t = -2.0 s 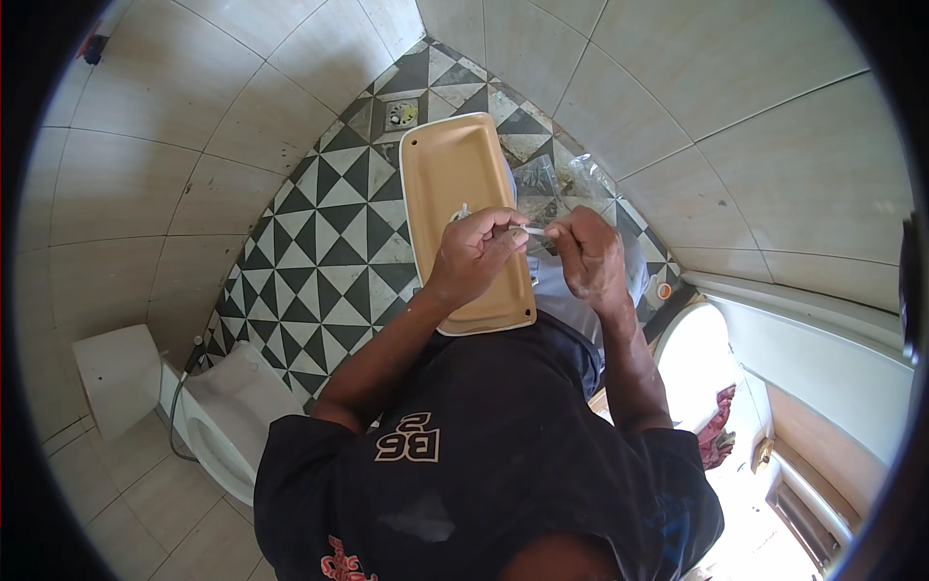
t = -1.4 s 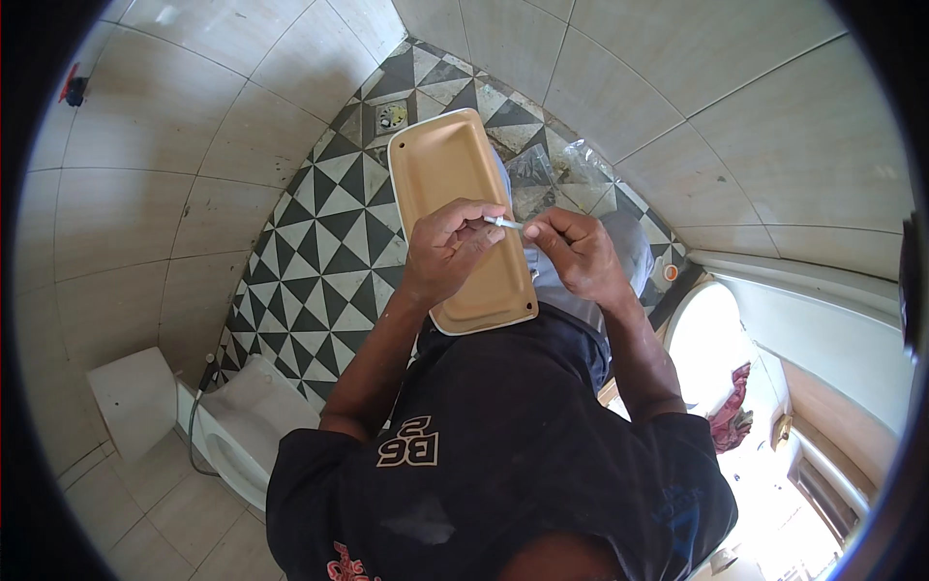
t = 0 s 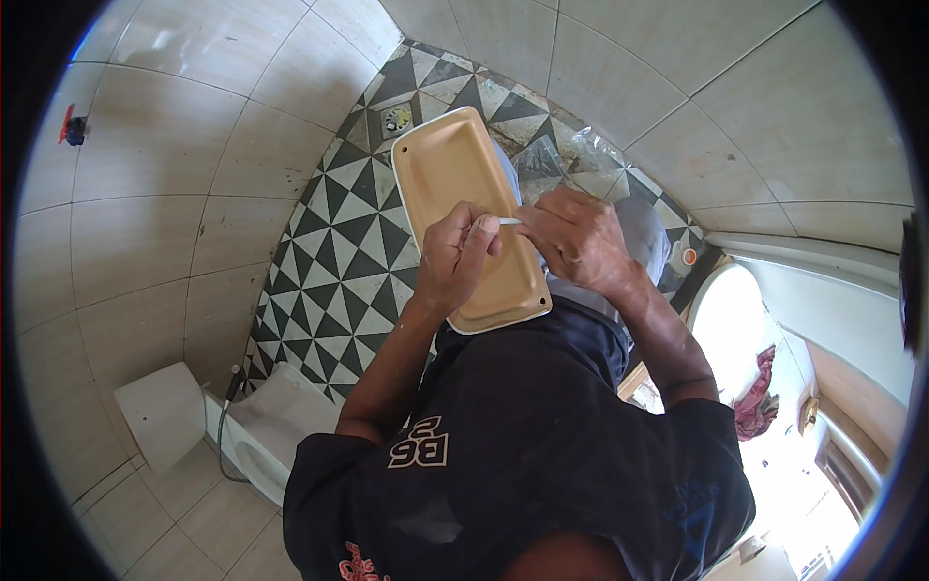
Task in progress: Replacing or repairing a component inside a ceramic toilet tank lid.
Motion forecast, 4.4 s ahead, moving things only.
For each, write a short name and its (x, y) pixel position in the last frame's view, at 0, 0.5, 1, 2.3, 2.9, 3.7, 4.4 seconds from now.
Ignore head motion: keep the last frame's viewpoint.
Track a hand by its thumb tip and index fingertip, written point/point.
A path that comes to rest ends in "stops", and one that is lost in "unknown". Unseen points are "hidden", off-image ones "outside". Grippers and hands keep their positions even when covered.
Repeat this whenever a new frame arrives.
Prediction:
white plastic threaded rod with nut: (512, 221) (505, 217) (504, 219) (496, 206) (497, 211) (510, 199) (528, 206)
left hand: (491, 219)/(493, 227) (481, 214)/(488, 222) (479, 219)/(487, 213) (480, 207)/(491, 196) (481, 212)/(489, 198) (484, 195)/(495, 183) (498, 202)/(500, 185)
right hand: (523, 230)/(524, 217) (521, 228)/(514, 209) (513, 230)/(515, 218) (520, 210)/(517, 233) (506, 219)/(513, 226) (519, 210)/(512, 228) (535, 208)/(535, 215)

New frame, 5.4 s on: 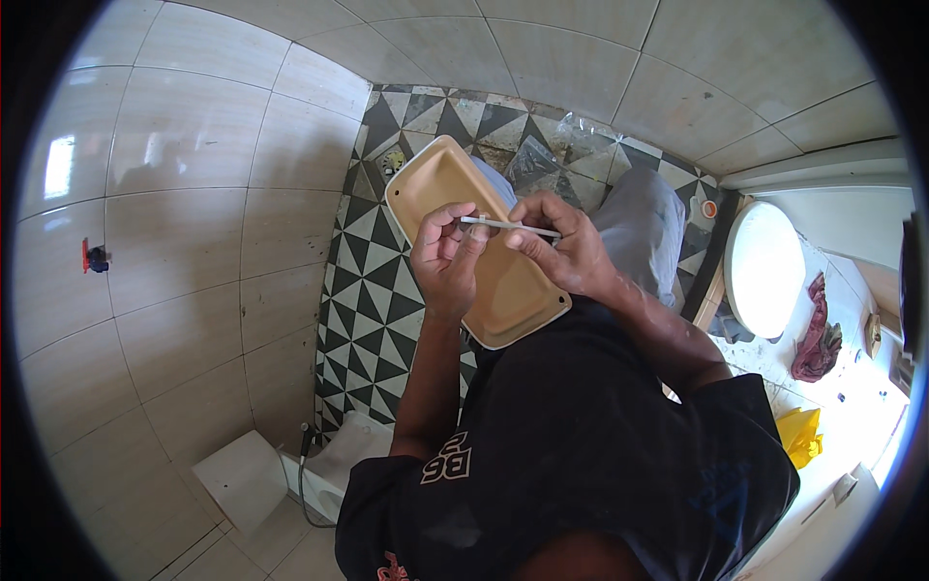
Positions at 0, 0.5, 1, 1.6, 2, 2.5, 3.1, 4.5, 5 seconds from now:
white plastic threaded rod with nut: (509, 225) (508, 224) (499, 226) (508, 218) (510, 224) (499, 207) (493, 203) (485, 224) (474, 227)
left hand: (482, 231)/(465, 205) (484, 228)/(468, 201) (475, 227)/(458, 188) (470, 220)/(477, 206) (489, 218)/(500, 203) (484, 213)/(496, 197) (471, 215)/(479, 206) (475, 229)/(475, 210) (461, 229)/(461, 214)
right hand: (510, 229)/(524, 235) (507, 228)/(518, 231) (508, 219)/(515, 265) (520, 218)/(517, 250) (529, 207)/(531, 259) (527, 207)/(536, 213) (512, 211)/(521, 219) (510, 225)/(520, 230) (496, 207)/(511, 210)

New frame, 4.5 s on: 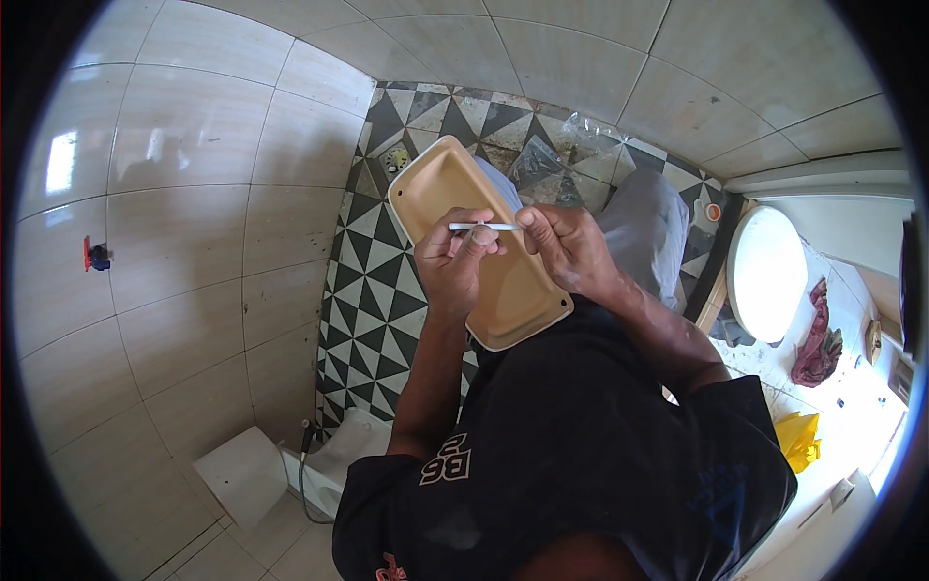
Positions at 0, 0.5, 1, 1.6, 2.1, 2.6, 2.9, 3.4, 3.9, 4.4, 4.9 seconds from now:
white plastic threaded rod with nut: (492, 227) (481, 229) (489, 220) (495, 226) (480, 231) (494, 226) (511, 237) (504, 238) (492, 233) (505, 238) (500, 235)
left hand: (481, 231)/(482, 213) (468, 230)/(468, 215) (475, 219)/(478, 205) (466, 226)/(470, 214) (466, 228)/(469, 217) (480, 229)/(480, 218) (498, 241)/(498, 230) (493, 241)/(496, 229) (481, 239)/(487, 223) (495, 242)/(493, 232) (494, 241)/(494, 228)
right hand: (517, 229)/(526, 234) (503, 210)/(518, 212) (513, 215)/(522, 207) (512, 230)/(521, 224) (507, 233)/(516, 224) (514, 230)/(529, 228) (519, 226)/(531, 220) (515, 232)/(520, 222) (510, 234)/(524, 236) (518, 231)/(527, 219) (512, 236)/(526, 235)

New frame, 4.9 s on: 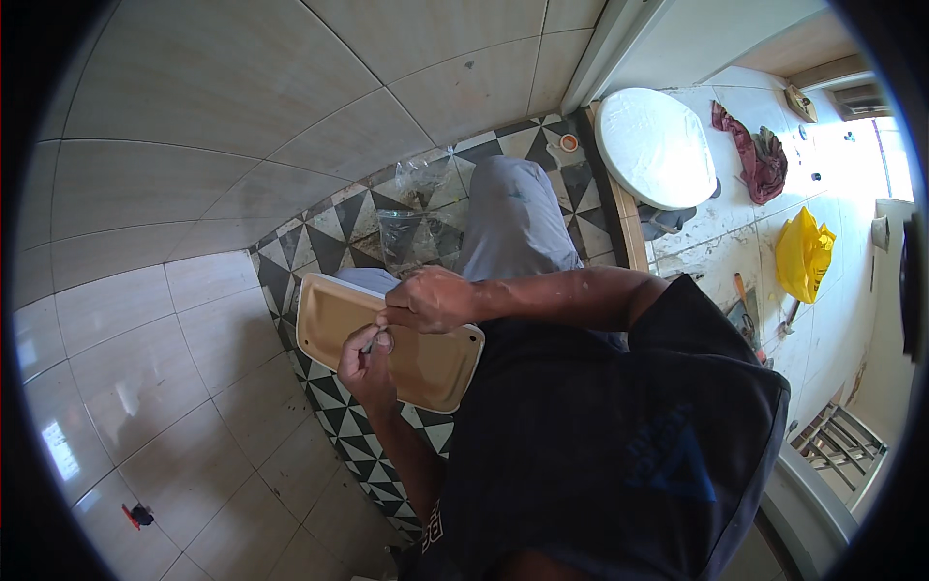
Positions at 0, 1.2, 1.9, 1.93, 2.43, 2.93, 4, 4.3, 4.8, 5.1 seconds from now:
right hand: (386, 324)/(401, 312) (393, 311)/(405, 311) (387, 313)/(397, 310) (385, 311)/(394, 309) (389, 318)/(391, 312) (380, 320)/(412, 329) (375, 332)/(394, 339) (373, 330)/(388, 328) (371, 334)/(378, 323) (377, 329)/(399, 343)

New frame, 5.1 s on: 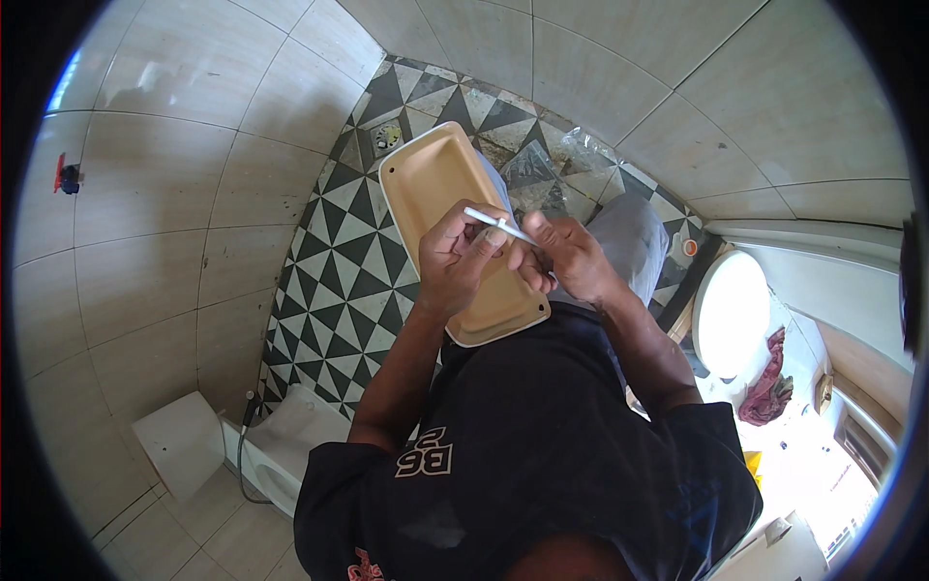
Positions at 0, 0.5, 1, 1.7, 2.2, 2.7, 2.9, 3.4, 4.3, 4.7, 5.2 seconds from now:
white plastic threaded rod with nut: (504, 227) (514, 215) (515, 190) (500, 193) (509, 209) (498, 218) (509, 209) (508, 203) (477, 217) (498, 220) (489, 224)
left hand: (497, 231)/(500, 216) (503, 215)/(508, 208) (510, 207)/(513, 205) (501, 212)/(507, 209) (491, 210)/(497, 200) (487, 205)/(495, 199) (494, 205)/(501, 191) (503, 204)/(508, 197) (459, 206)/(462, 209) (485, 215)/(483, 215) (479, 226)/(480, 211)
right hand: (523, 231)/(518, 258) (519, 226)/(521, 228) (537, 193)/(531, 220) (536, 192)/(528, 228) (528, 185)/(511, 218) (504, 203)/(506, 208) (525, 191)/(512, 236) (525, 207)/(518, 220) unknown

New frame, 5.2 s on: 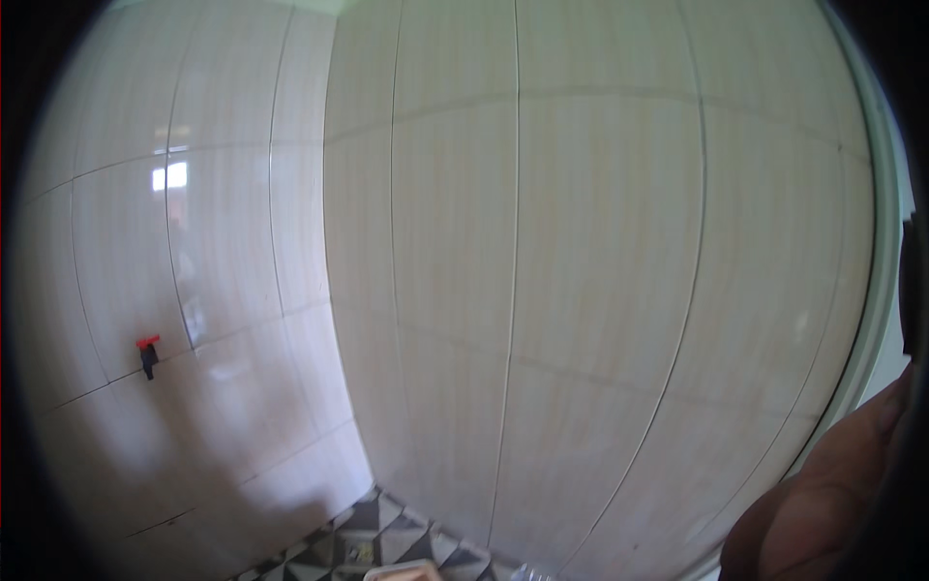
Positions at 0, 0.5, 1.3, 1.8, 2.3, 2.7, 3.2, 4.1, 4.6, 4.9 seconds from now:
right hand: (795, 502)/(831, 413) (704, 546)/(695, 475) outside/(589, 545) outside outside outside outside outside outside outside

